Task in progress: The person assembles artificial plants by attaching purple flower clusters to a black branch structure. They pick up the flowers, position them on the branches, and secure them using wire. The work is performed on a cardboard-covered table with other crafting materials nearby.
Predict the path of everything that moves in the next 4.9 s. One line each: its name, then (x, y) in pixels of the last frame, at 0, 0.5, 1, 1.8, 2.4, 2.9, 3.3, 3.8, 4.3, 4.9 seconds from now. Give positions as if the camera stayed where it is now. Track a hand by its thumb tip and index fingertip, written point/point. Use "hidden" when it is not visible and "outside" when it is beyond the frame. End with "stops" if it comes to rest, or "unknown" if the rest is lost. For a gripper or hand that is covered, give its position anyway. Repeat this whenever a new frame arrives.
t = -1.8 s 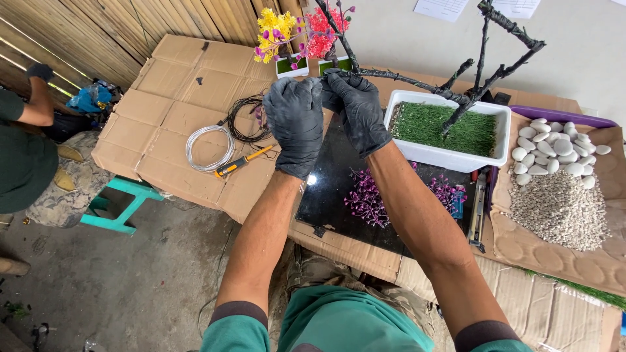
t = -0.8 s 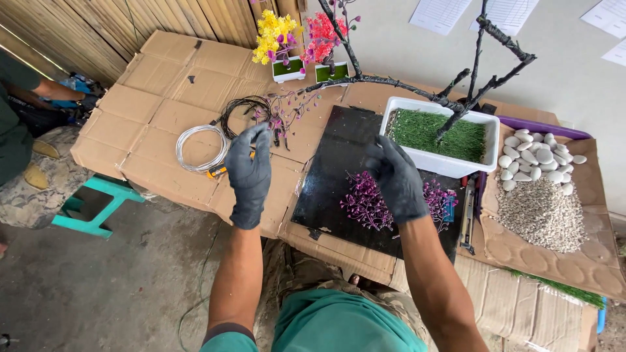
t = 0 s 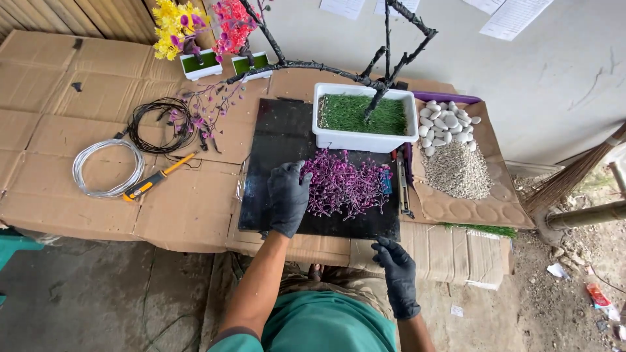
purple flower sprig: hidden hidden hidden hidden hidden (316, 197) (298, 198) (284, 179) (240, 206) (193, 256)
left hand: (309, 176)/(302, 164) (294, 166)/(296, 163) (315, 165)/(315, 160) (338, 176)/(328, 174) (340, 177)/(331, 162) (353, 200)/(349, 191) (336, 205)/(326, 192) (319, 195)/(311, 190) (281, 206)/(274, 200) (239, 261)/(236, 255)
right hand: (379, 248)/(379, 240) (376, 244)/(374, 236) (355, 168)/(367, 151) (362, 186)/(363, 176) (392, 184)/(394, 181) (357, 201)/(358, 202) (331, 200)/(331, 200) (316, 196)/(316, 197) (287, 192)/(286, 191) (247, 91)/(243, 81)

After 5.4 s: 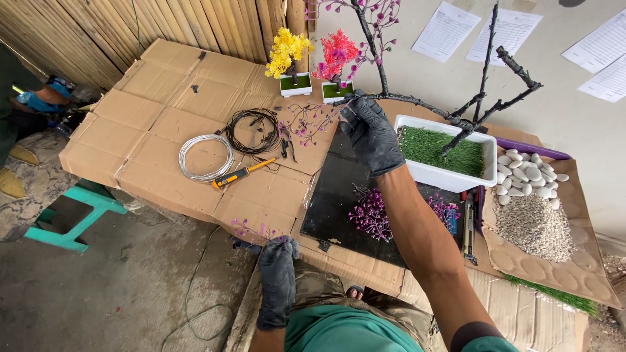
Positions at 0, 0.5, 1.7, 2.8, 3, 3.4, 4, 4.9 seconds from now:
purple flower sprig: (254, 231) (230, 150) hidden (327, 69) (321, 73) (314, 73) stops
left hand: (287, 246)/(286, 242) (285, 160)/(278, 156) (339, 177)/(339, 169) (327, 96)/(326, 94) (330, 88)/(329, 82) (341, 90)/(336, 78) (343, 95)/(335, 82) (344, 95)/(338, 81)
right hand: (360, 104)/(356, 94) (365, 101)/(370, 102) (347, 171)/(351, 167) (357, 109)/(357, 104) (355, 99)/(352, 101) (355, 98)/(350, 100) stops

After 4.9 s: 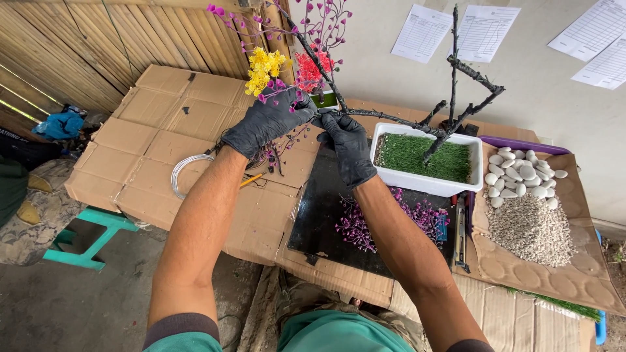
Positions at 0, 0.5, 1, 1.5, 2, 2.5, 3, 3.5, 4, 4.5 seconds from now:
left hand: (316, 111)/(310, 96) (320, 110)/(314, 99) (321, 111)/(316, 98) (323, 111)/(317, 97) (310, 121)/(305, 100) (311, 115)/(300, 116) (308, 115)/(303, 124) (316, 117)/(307, 121) (284, 168)/(270, 153) (306, 252)/(305, 243)
right hand: (324, 114)/(321, 117) (321, 112)/(321, 115) (321, 113)/(322, 115) (322, 114)/(320, 116) (323, 112)/(321, 114) (319, 113)/(321, 115) (319, 113)/(321, 115) (319, 111)/(321, 114) (317, 123)/(318, 124) (347, 221)/(344, 214)

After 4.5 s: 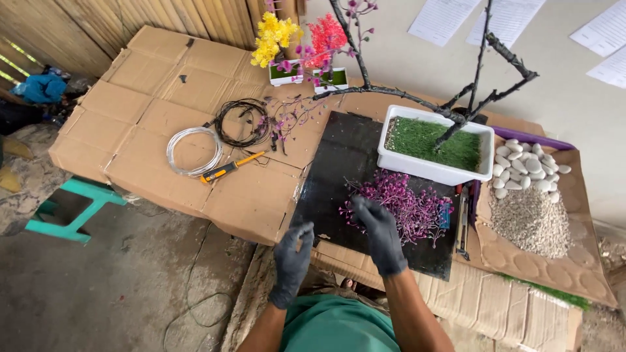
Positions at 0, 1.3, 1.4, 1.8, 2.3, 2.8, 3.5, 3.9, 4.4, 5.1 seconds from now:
purple flower sprig: hidden hidden hidden hidden (379, 221) (369, 220) (360, 210) (345, 217) (340, 213) (341, 193)
left hand: (310, 233)/(310, 224) (382, 203)/(379, 198) (378, 199)/(375, 195) (373, 213)/(375, 209) (387, 237)/(389, 233) (383, 245)/(385, 242) (367, 236)/(369, 233) (359, 245)/(362, 239) (351, 241)/(355, 232) (359, 237)/(358, 224)
right hand: (359, 204)/(354, 196) (408, 226)/(412, 222) (415, 228)/(419, 224) (412, 222)/(415, 217) (395, 219)/(397, 228) (390, 229)/(388, 232) (374, 243)/(381, 235) (368, 246)/(372, 241) (363, 244)/(365, 241) (378, 203)/(381, 205)

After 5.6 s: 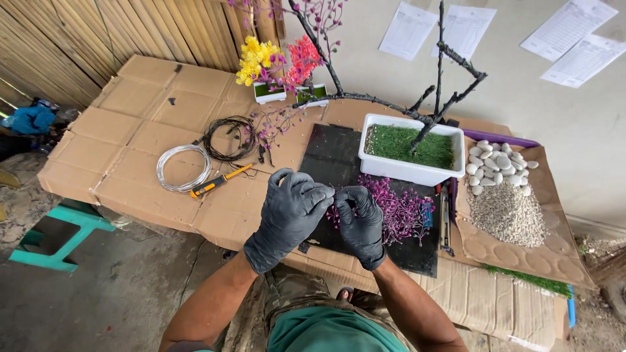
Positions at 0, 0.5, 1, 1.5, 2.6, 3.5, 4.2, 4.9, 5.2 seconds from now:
left hand: (331, 195)/(330, 192) (324, 174)/(325, 166) (318, 109)/(310, 109) (318, 78)/(311, 79) (322, 82)/(324, 82) (316, 85)/(320, 76) (316, 89)/(321, 78) (314, 91)/(318, 75) (315, 85)/(321, 77)
right hand: (337, 196)/(339, 196) (330, 173)/(334, 169) (348, 122)/(353, 106) (338, 96)/(342, 85) (338, 92)/(341, 83) stops

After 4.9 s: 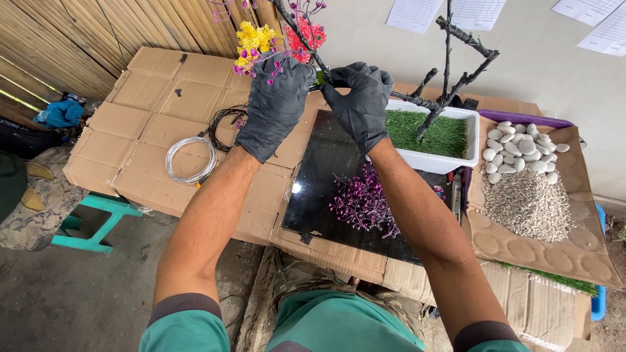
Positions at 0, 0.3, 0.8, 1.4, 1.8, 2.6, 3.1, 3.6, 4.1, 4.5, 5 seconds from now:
left hand: (303, 82)/(307, 65) (303, 76)/(308, 67) (304, 80)/(309, 66) (310, 79)/(313, 70) (311, 68)/(302, 65) (305, 75)/(311, 76) (311, 79)/(309, 75) (305, 74)/(309, 78) (315, 80)/(313, 74) (295, 123)/(268, 54) (267, 201)/(223, 174)
right hand: (323, 84)/(327, 76) (324, 84)/(328, 75) (323, 85)/(327, 76) (321, 81)/(326, 79) (320, 79)/(326, 77) (323, 80)/(326, 76) (325, 89)/(327, 74) (329, 84)/(328, 77) (329, 84)/(331, 75) (332, 100)/(343, 63) (313, 95)/(309, 76)

